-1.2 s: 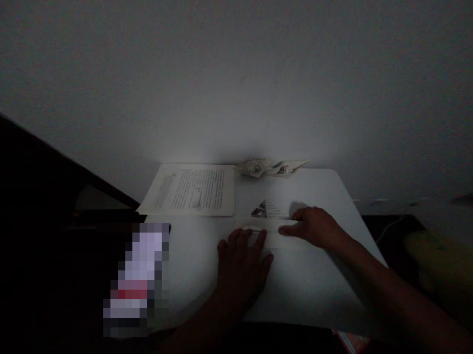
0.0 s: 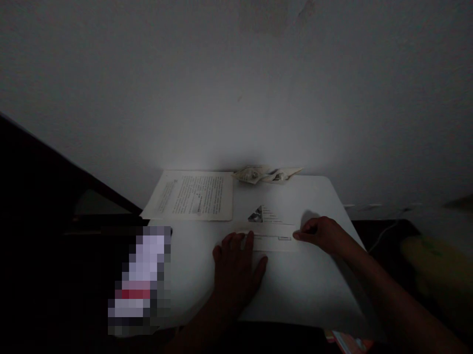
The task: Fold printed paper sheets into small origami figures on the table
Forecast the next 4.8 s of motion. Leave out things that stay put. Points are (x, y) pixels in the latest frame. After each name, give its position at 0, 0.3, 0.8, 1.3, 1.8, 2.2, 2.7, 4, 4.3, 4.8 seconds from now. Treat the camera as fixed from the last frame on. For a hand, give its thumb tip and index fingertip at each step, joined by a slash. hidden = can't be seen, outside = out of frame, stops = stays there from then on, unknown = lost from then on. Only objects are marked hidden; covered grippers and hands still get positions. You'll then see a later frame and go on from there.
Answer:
left hand: (262, 256)/(253, 234) (261, 256)/(249, 234) (261, 255)/(255, 236) (261, 256)/(259, 235) (268, 258)/(267, 235) (269, 257)/(269, 236) (265, 259)/(260, 236) (271, 264)/(265, 233) (268, 264)/(263, 232) (259, 244)/(265, 218)
right hand: (295, 235)/(303, 239) (294, 234)/(303, 238) (295, 234)/(302, 238) (295, 233)/(303, 237) (294, 233)/(302, 235) (289, 233)/(298, 234) (276, 231)/(285, 222) (268, 250)/(265, 232) (267, 250)/(267, 231) (264, 238)/(264, 218)

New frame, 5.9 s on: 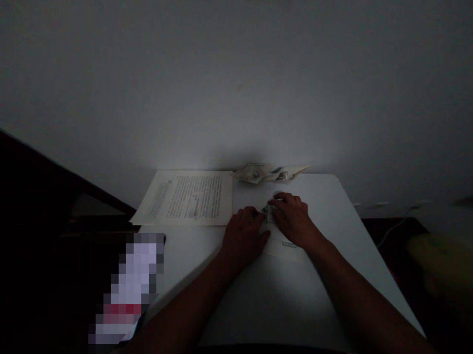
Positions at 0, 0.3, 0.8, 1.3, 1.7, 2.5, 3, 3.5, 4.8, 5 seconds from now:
partly folded printed paper: (270, 227) (273, 227) (273, 214) (276, 216) (270, 214) (267, 215) (265, 213) stops
left hand: (266, 232)/(265, 217) (265, 229)/(261, 208) (252, 217)/(246, 197) (250, 221)/(254, 218) (244, 218)/(245, 210) (244, 220)/(252, 209) (255, 228)/(257, 229) (256, 223)/(256, 226) (256, 222)/(251, 222) (253, 220)/(248, 220)
right hand: (274, 211)/(268, 204) (276, 209)/(277, 205) (299, 220)/(299, 219) (290, 240)/(281, 236) (266, 234)/(265, 219) (273, 232)/(266, 219) (268, 228)/(263, 224) (266, 228)/(262, 228) (265, 229)/(256, 226) (264, 230)/(256, 226)

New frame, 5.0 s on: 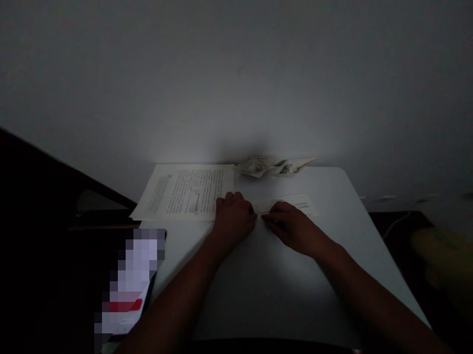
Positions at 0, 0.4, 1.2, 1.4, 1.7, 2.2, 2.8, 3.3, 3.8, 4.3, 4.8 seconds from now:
partly folded printed paper: (268, 206) (267, 206) (267, 206) (268, 206) (267, 206) (269, 206) (269, 205) (282, 212) (280, 216) (280, 209) (287, 205)
left hand: (255, 214)/(250, 214) (254, 214)/(249, 214) (261, 218)/(258, 220) (265, 220)/(257, 217) (267, 222)/(256, 214) (260, 217)/(255, 210) (258, 209)/(259, 207) (273, 219)/(275, 212) (269, 214)/(271, 208) (274, 222)/(258, 230) (277, 236)/(255, 244)
right hand: (268, 224)/(259, 220) (273, 225)/(258, 219) (278, 226)/(259, 219) (278, 227)/(259, 220) (279, 226)/(259, 221) (281, 227)/(258, 220) (279, 225)/(260, 220) (308, 198)/(300, 186) (293, 211)/(284, 197) (302, 207)/(297, 198) (322, 209)/(329, 209)

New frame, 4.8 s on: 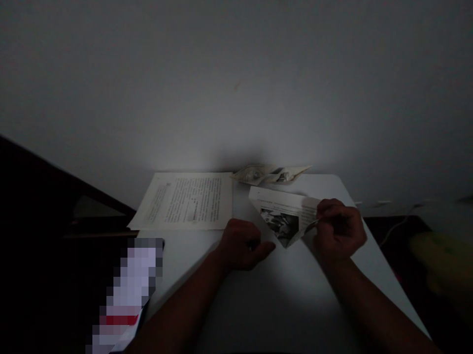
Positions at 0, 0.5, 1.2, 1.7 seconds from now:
partly folded printed paper: (285, 214) (274, 206) (251, 197) (256, 199)
left hand: (274, 246)/(253, 254) (280, 230)/(273, 219) (253, 208)/(252, 210) (254, 215)/(257, 213)
right hand: (318, 219)/(325, 219) (297, 220)/(299, 221) (292, 217)/(290, 204) (286, 225)/(281, 220)

